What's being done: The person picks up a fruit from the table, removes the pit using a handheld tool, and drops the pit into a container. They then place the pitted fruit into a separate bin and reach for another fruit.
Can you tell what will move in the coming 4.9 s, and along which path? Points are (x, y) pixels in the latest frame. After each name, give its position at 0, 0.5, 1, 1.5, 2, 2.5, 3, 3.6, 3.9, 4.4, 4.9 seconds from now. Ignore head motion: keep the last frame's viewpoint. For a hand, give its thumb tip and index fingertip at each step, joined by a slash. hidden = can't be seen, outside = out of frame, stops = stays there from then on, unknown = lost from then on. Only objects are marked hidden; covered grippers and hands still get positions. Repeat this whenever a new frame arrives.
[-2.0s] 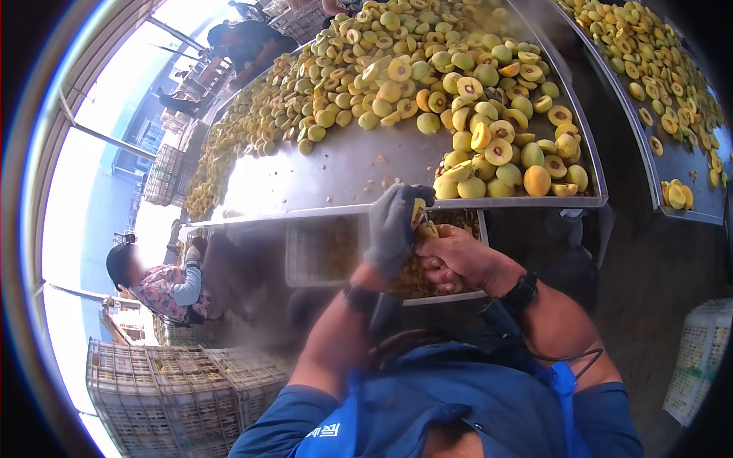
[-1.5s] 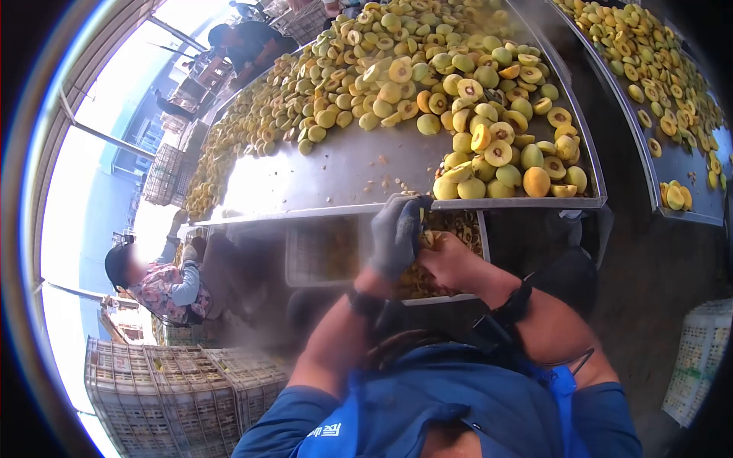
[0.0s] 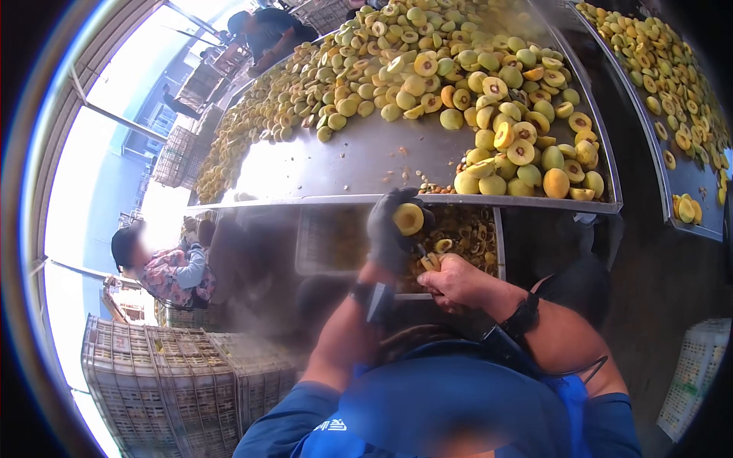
wooden-handled pitting knife: (428, 261) (447, 238) (474, 216) (491, 202) (481, 211) (467, 217) (456, 232) (439, 255) (487, 205) (488, 193) (476, 202)
yellow-green peach half: (481, 169) (481, 169) (491, 162) (480, 176) (470, 187) (464, 198) (459, 209) hidden hidden hidden hidden
yellow-green peach half: (478, 157) (478, 157) (478, 157) (478, 157) (478, 157) (478, 157) (478, 157) (478, 157) (483, 154) (472, 177) (463, 194)
left hand: (415, 203)/(415, 194) (362, 167)/(361, 163) (492, 171)/(483, 148) (481, 188)/(473, 162) (472, 197)/(461, 175) (451, 190)/(453, 190) (448, 185)/(456, 191) (390, 160)/(377, 147) (488, 168)/(484, 143) (463, 165)/(480, 160) (457, 174)/(460, 177)
right hand: (420, 280)/(429, 285) (437, 251)/(446, 251) (467, 227)/(474, 226) (483, 212)/(477, 204) (467, 214)/(459, 210) (451, 228)/(449, 219) (439, 246)/(438, 254) (430, 266)/(431, 270) (471, 210)/(476, 213) (475, 203)/(473, 204) (466, 214)/(459, 200)

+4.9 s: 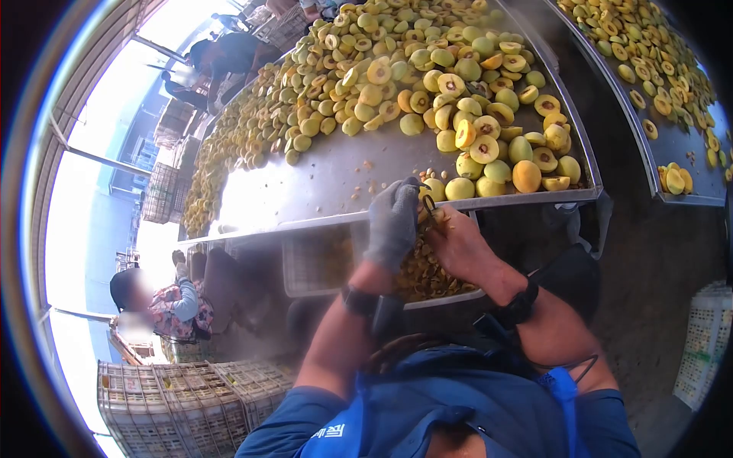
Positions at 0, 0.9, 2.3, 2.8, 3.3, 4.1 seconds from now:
wooden-handled pitting knife: (435, 214) (398, 270) (428, 223) (425, 228) (420, 239) (411, 248)
yellow-green peach half: (421, 206) (386, 239) hidden hidden hidden hidden
yellow-green peach half: (433, 190) (433, 190) (406, 212) (411, 220) (403, 226) (404, 237)
left hand: (411, 188)/(417, 189) (370, 222)/(387, 217) (395, 196)/(412, 184) (399, 200)/(413, 195) (395, 205)/(407, 202) (394, 218)/(402, 220)
right hand: (425, 228)/(417, 215) (394, 296)/(404, 298) (414, 234)/(405, 228) (407, 244)/(399, 236) (407, 255)/(399, 256) (401, 266)/(398, 269)

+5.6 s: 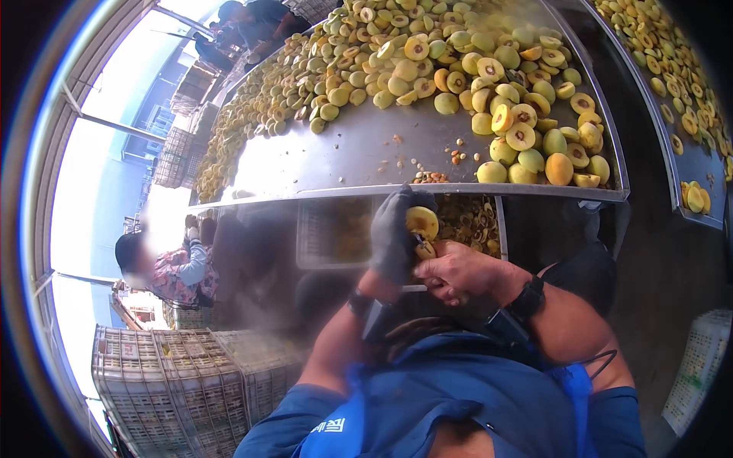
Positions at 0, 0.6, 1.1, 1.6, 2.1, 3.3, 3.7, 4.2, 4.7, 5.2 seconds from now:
wooden-handled pitting knife: (424, 248) (440, 248) (457, 222) (510, 179) (466, 204) (482, 202) (516, 166) (465, 211) (460, 212) (455, 219)
yellow-green peach half: (421, 223) (379, 220) hidden hidden hidden hidden hidden hidden hidden hidden
yellow-green peach half: (491, 173) (491, 173) (491, 173) (449, 153) (449, 191) hidden hidden hidden hidden hidden
orange-yellow peach half: (500, 119) (500, 119) (500, 119) (500, 119) (500, 119) (500, 119) (479, 139) (450, 195) (451, 197) (447, 205)
left hand: (403, 192)/(420, 194) (374, 208)/(376, 196) (407, 158)/(401, 147) (459, 167)/(457, 143) (437, 176)/(453, 165) (494, 125)/(479, 110) (471, 132)/(482, 127) (434, 161)/(460, 169) (440, 172)/(455, 177) (434, 183)/(446, 188)
right hand: (416, 275)/(425, 275) (435, 268)/(441, 268) (450, 231)/(459, 226) (494, 188)/(498, 192) (455, 213)/(446, 210) (465, 207)/(472, 209) (498, 177)/(498, 175) (459, 222)/(462, 214) (455, 224)/(464, 218) (438, 236)/(440, 233)

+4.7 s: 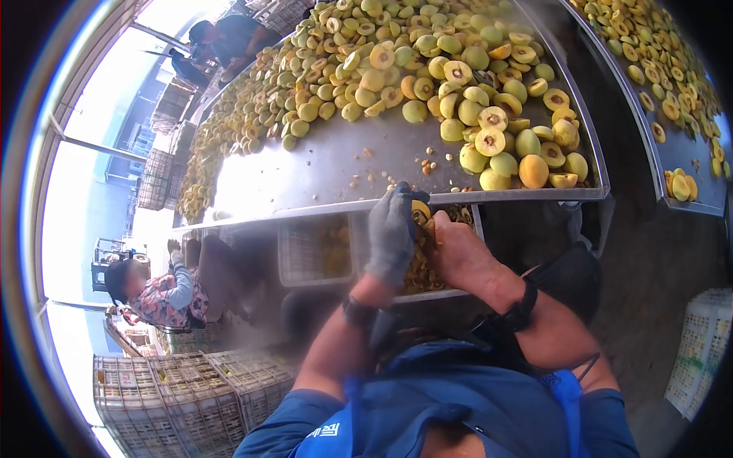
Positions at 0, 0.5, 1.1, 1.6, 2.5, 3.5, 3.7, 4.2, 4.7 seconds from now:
wooden-handled pitting knife: (429, 227) (424, 235) (422, 238) (420, 233) (417, 239) (456, 220) (473, 207) (465, 199) (444, 212)
orange-yellow peach half: (419, 212) (416, 220) (403, 220) (407, 220) (407, 223) hidden hidden hidden hidden
yellow peach half with dark center: (490, 142) (490, 142) (490, 142) (490, 142) (490, 142) (490, 142) (493, 140) (455, 176) (431, 193)
left hand: (404, 189)/(421, 192) (400, 200)/(414, 203) (387, 203)/(399, 193) (394, 212)/(407, 191) (393, 203)/(414, 189) (460, 149)/(449, 129) (501, 147)/(490, 123) (455, 185)/(447, 165) (430, 198)/(423, 184)
right hand: (426, 239)/(435, 231) (407, 254)/(410, 250) (411, 253)/(407, 249) (410, 247)/(406, 251) (408, 252)/(408, 257) (438, 230)/(449, 234) (458, 214)/(468, 217) (460, 210)/(469, 200) (444, 219)/(449, 210)

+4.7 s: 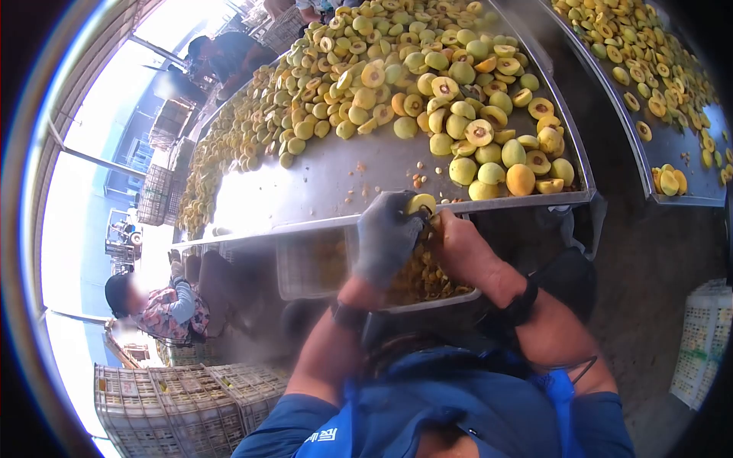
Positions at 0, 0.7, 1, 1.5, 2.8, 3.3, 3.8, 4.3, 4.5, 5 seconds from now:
wooden-handled pitting knife: (433, 222) (423, 235) (413, 254) (402, 282) (432, 226) (436, 221) (426, 226) (421, 232) (420, 232) (411, 236)
yellow peach half with dark center: (420, 205) (412, 218) (411, 234) (333, 245) hidden hidden hidden hidden hidden hidden
yellow-green peach half: (441, 144) (441, 144) (441, 144) (441, 144) (417, 212) (418, 204) (412, 208) (407, 214) (405, 219) (403, 221)
left hand: (419, 209)/(412, 197) (406, 201)/(414, 196) (413, 221)/(420, 219) (320, 231)/(324, 233) (408, 196)/(419, 194) (396, 192)/(407, 188) (408, 213)/(400, 204) (404, 222)/(395, 212) (400, 213)/(403, 200) (393, 207)/(403, 199)
right hand: (433, 228)/(437, 220) (411, 239)/(405, 232) (406, 273)/(417, 276) (399, 298)/(404, 299) (422, 239)/(421, 227) (426, 238)/(419, 229) (419, 229)/(411, 229) (411, 242)/(406, 242) (417, 239)/(414, 234) (400, 245)/(394, 243)

